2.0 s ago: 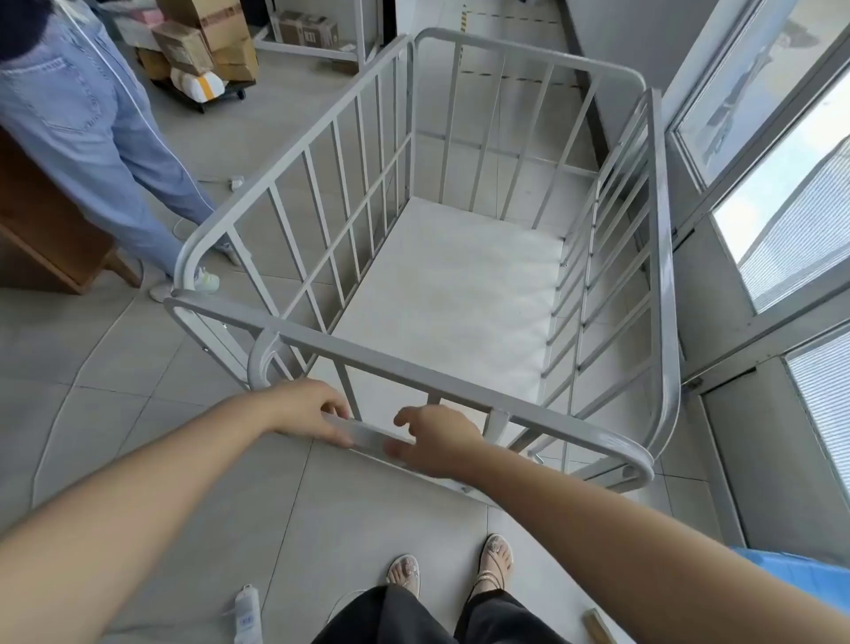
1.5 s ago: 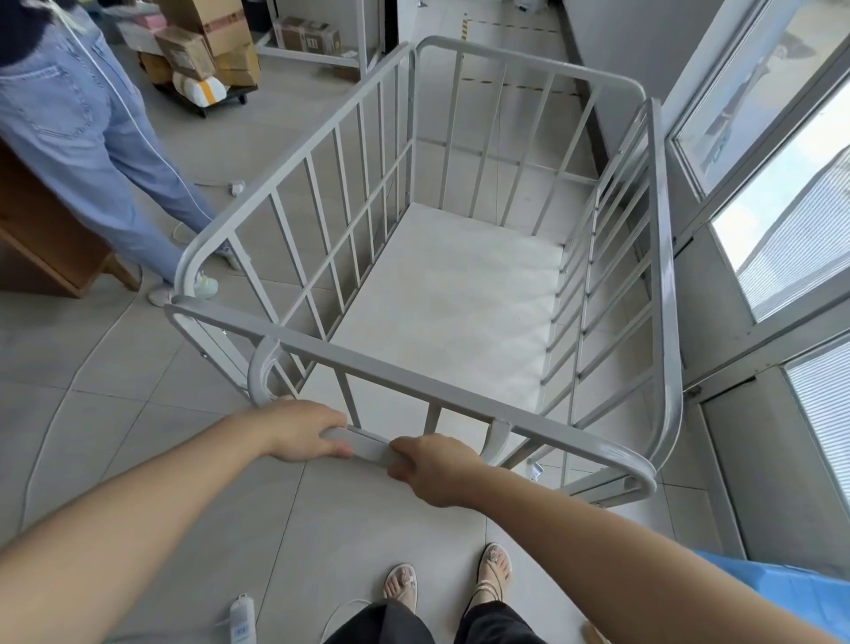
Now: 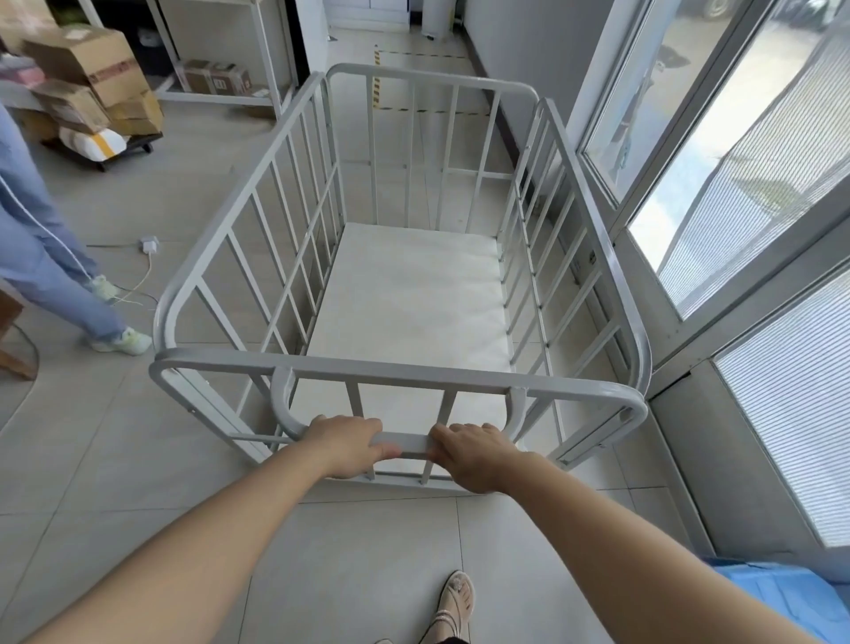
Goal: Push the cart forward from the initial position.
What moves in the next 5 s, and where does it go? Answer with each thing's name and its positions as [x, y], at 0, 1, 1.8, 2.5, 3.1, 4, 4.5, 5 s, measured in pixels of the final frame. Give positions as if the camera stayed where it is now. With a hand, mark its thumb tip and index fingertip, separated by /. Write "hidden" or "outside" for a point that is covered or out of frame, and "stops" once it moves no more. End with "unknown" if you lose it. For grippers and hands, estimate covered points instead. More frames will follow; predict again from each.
white metal cage cart: [414, 292] [448, 224] [444, 164] [463, 125] [472, 101] [470, 69] [452, 58] [420, 44]
left hand: [399, 444]/[369, 446] [432, 347]/[409, 346] [446, 260]/[424, 266] [464, 206]/[445, 213] [484, 168]/[465, 177] [472, 126]/[456, 134] [452, 111]/[438, 118] [419, 94]/[405, 103]
right hand: [427, 447]/[444, 446] [479, 345]/[488, 349] [484, 260]/[488, 267] [498, 202]/[503, 214] [513, 169]/[516, 178] [497, 125]/[498, 135] [477, 112]/[478, 119] [443, 96]/[447, 105]

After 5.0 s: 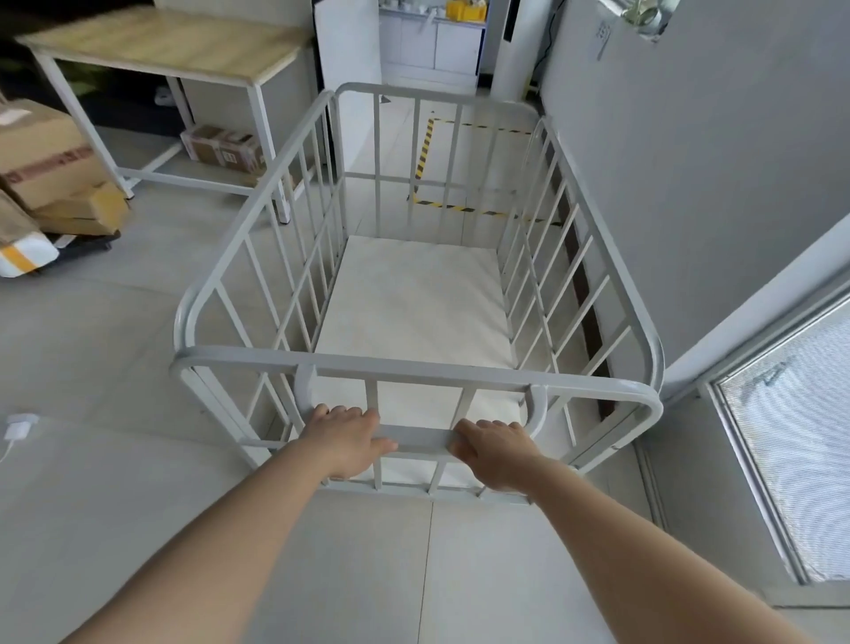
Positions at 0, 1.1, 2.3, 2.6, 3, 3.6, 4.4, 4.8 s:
white metal cage cart: [422, 297] [374, 194] [367, 127] [375, 111] [376, 97] [374, 78] [391, 60] [394, 50]
left hand: [393, 436]/[367, 426] [312, 284]/[299, 284] [329, 188]/[320, 192] [334, 171]/[326, 176] [340, 153]/[332, 158] [341, 127]/[334, 133] [352, 100]/[346, 104] [363, 90]/[357, 95]
right hand: [455, 439]/[464, 438] [355, 290]/[368, 299] [360, 195]/[371, 205] [363, 177]/[375, 188] [367, 158]/[377, 169] [363, 133]/[374, 143] [371, 104]/[380, 115] [381, 94]/[388, 104]

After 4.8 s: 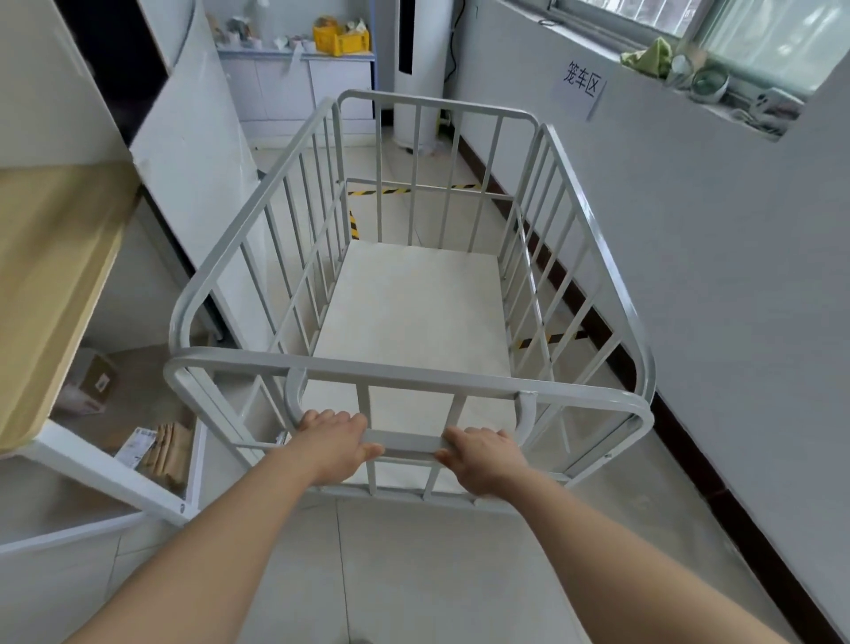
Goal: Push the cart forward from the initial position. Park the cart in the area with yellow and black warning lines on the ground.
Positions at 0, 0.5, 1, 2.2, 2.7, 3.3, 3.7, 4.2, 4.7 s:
white metal cage cart: [417, 300] [404, 250] [411, 210] [436, 150] [466, 138] [474, 128] [476, 121] [472, 111] [431, 113]
left hand: [379, 440]/[354, 434] [362, 364]/[342, 362] [355, 306]/[337, 307] [413, 220]/[398, 224] [458, 203]/[441, 209] [484, 188]/[467, 194] [489, 180]/[471, 186] [470, 154]/[466, 162] [384, 147]/[382, 151]
right hand: [436, 446]/[452, 447] [410, 369]/[425, 375] [398, 309]/[411, 318] [446, 221]/[454, 232] [486, 206]/[493, 214] [511, 189]/[514, 197] [513, 181]/[515, 189] [477, 149]/[477, 156] [401, 143]/[405, 150]

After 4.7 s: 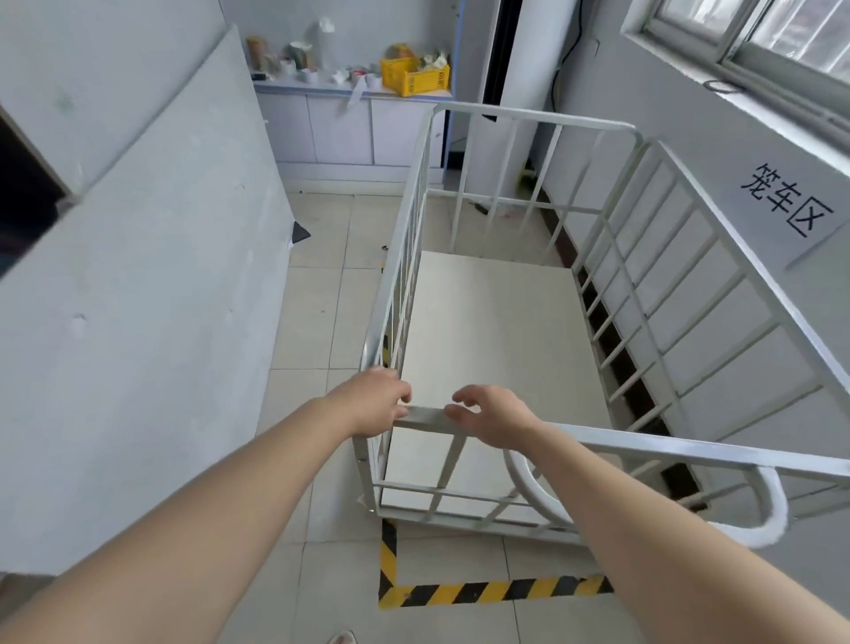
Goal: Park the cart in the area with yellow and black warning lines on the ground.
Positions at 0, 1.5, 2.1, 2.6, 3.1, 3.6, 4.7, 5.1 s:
white metal cage cart: [518, 339] [478, 311] [483, 312] [485, 308] [485, 303] [480, 299] [490, 296] [487, 297]
left hand: [409, 404]/[409, 396] [402, 388]/[401, 376] stops
right hand: [446, 406]/[454, 398] [427, 425]/[443, 444] [425, 424]/[442, 444] [427, 424]/[443, 445] [425, 430]/[441, 447] [426, 431]/[439, 445] [427, 424]/[444, 447] [426, 426]/[444, 450]

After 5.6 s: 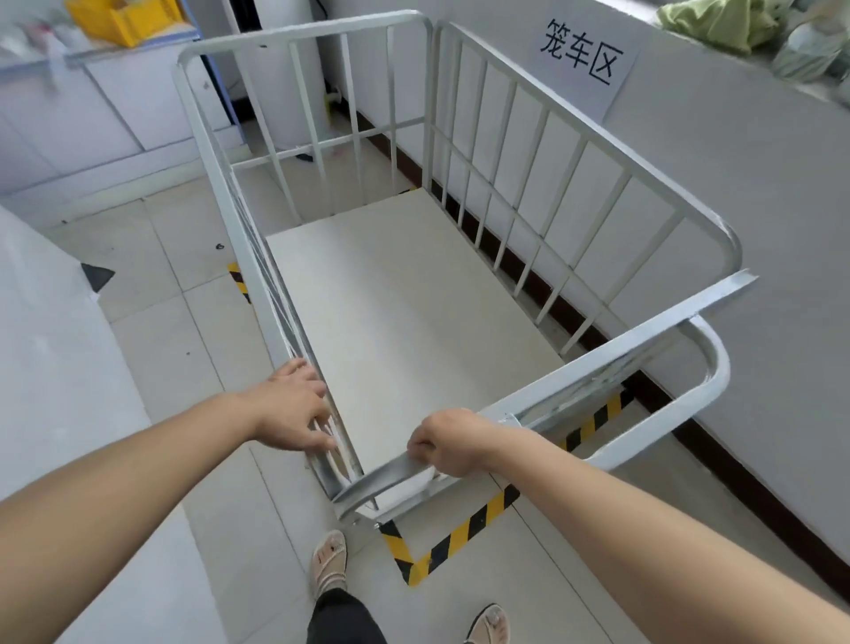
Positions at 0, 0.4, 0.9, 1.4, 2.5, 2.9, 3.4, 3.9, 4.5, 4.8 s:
white metal cage cart: [425, 295] [438, 304] [452, 292] [517, 286] [554, 251] [593, 245] [587, 248] [574, 258] [624, 238] [634, 227]
left hand: [340, 442]/[321, 431] [337, 441]/[324, 424] [355, 435]/[341, 411] [524, 372]/[501, 392] [645, 307]/[619, 341] [668, 300]/[658, 332] [665, 307]/[648, 334] [625, 341]/[613, 364] [701, 311]/[667, 341] [737, 300]/[664, 342]
right hand: [428, 444]/[434, 465] [450, 427]/[451, 444] [500, 398]/[496, 411] [597, 359]/[575, 343] [686, 286]/[691, 302] [706, 283]/[701, 299] [702, 292]/[714, 304] [677, 326]/[685, 337] [702, 277]/[696, 277] [707, 281]/[674, 277]

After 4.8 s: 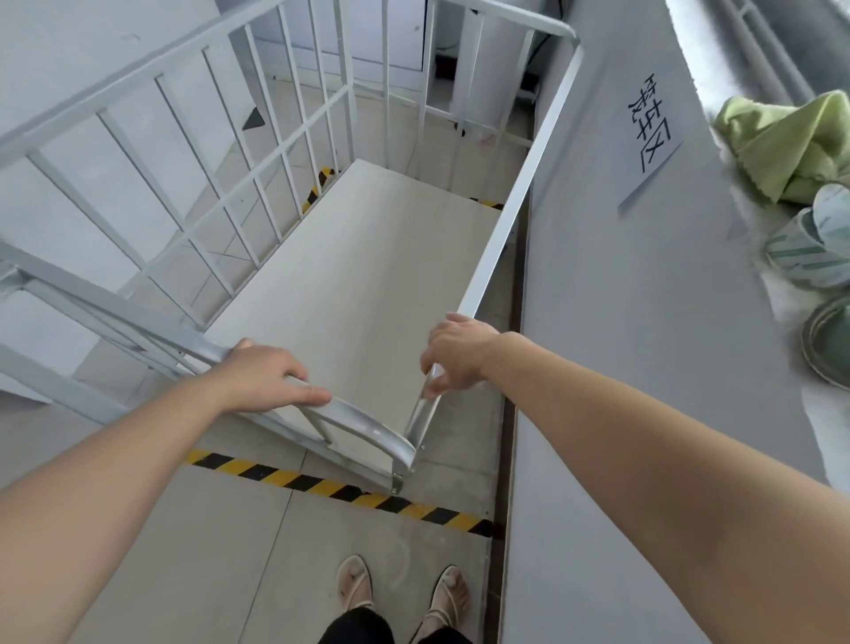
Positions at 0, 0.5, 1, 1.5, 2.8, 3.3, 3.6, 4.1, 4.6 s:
white metal cage cart: [356, 259] [339, 253] [327, 267] [335, 251] [318, 253] [319, 251] [317, 252] [312, 259] [306, 254]
left hand: [334, 394]/[309, 396] [274, 397]/[263, 398] [309, 402]/[290, 411] [283, 375]/[265, 384] [257, 363]/[249, 372] [267, 365]/[243, 372] [255, 362]/[246, 373] stops
right hand: [417, 390]/[418, 369] [362, 398]/[379, 381] [391, 404]/[406, 389] [359, 384]/[381, 371] [338, 378]/[361, 367] stops

